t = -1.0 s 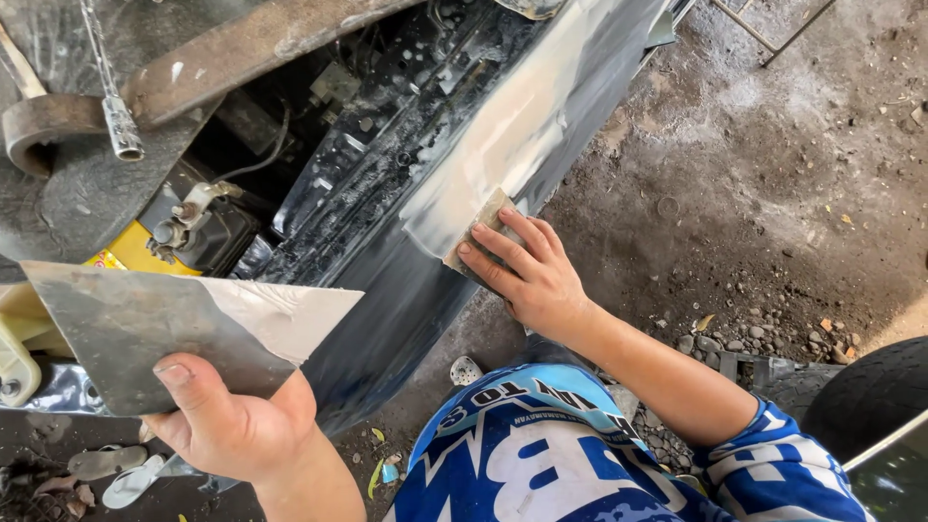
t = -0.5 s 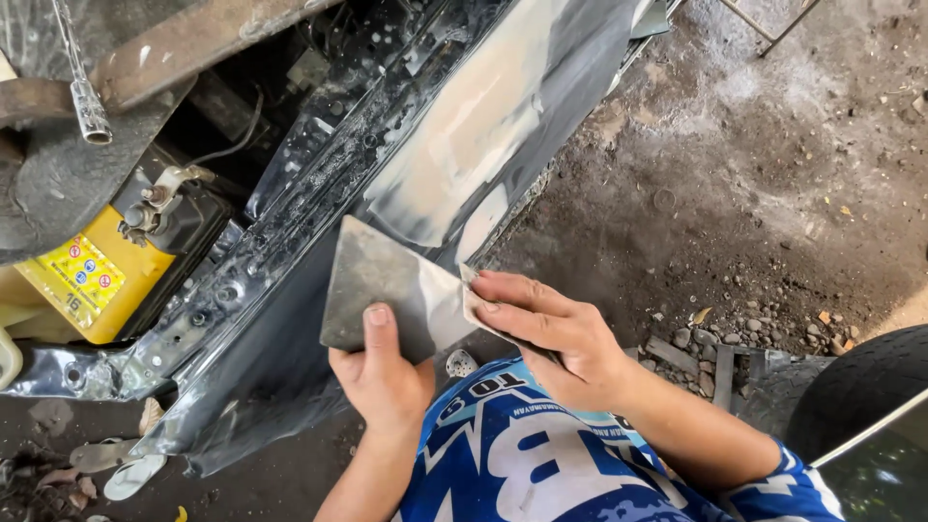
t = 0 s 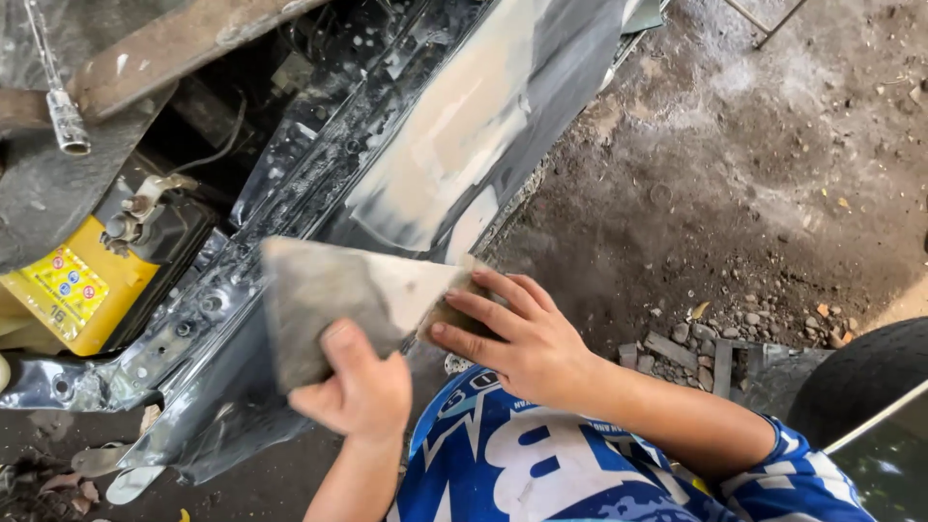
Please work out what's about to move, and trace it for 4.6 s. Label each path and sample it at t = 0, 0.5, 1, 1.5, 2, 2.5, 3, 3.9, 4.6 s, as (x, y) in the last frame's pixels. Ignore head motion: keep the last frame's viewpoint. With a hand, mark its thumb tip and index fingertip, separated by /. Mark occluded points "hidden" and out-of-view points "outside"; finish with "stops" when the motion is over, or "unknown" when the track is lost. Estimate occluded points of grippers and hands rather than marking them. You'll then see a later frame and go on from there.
large metal palette with body filler: (352, 304) (158, 248) (158, 252) (158, 245) (168, 244) (166, 236) (167, 252) (208, 283) (423, 214)
small putty spreader: (458, 307) (480, 215) (473, 224) (463, 246) (495, 206) (514, 173) (522, 177) (562, 184) (554, 226)
left hand: (340, 325)/(324, 305) (117, 280)/(69, 247) (126, 286)/(76, 252) (127, 283)/(78, 247) (135, 278)/(85, 248) (143, 276)/(92, 235) (142, 277)/(99, 246) (211, 282)/(161, 258) (401, 238)/(385, 211)
right hand: (490, 342)/(440, 324) (508, 257)/(459, 217) (496, 262)/(451, 229) (491, 285)/(445, 253) (520, 255)/(475, 209) (533, 220)/(495, 177) (538, 222)/(505, 183) (582, 221)/(551, 173) (571, 276)/(544, 230)

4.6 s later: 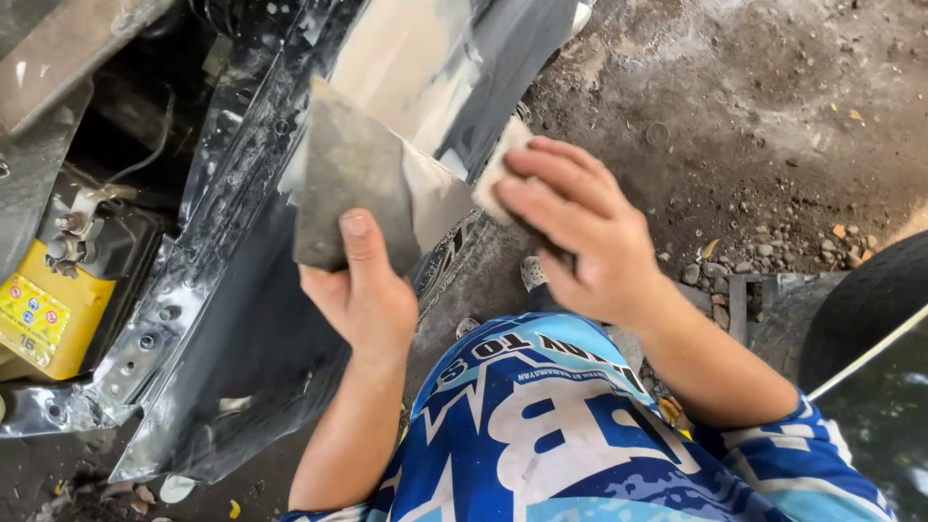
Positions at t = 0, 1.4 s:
large metal palette with body filler: (371, 188) (234, 321)
small putty spreader: (515, 181) (419, 307)
left hand: (349, 217)/(331, 190) (253, 366)/(230, 325)
right hand: (543, 234)/(502, 188) (433, 332)/(403, 290)

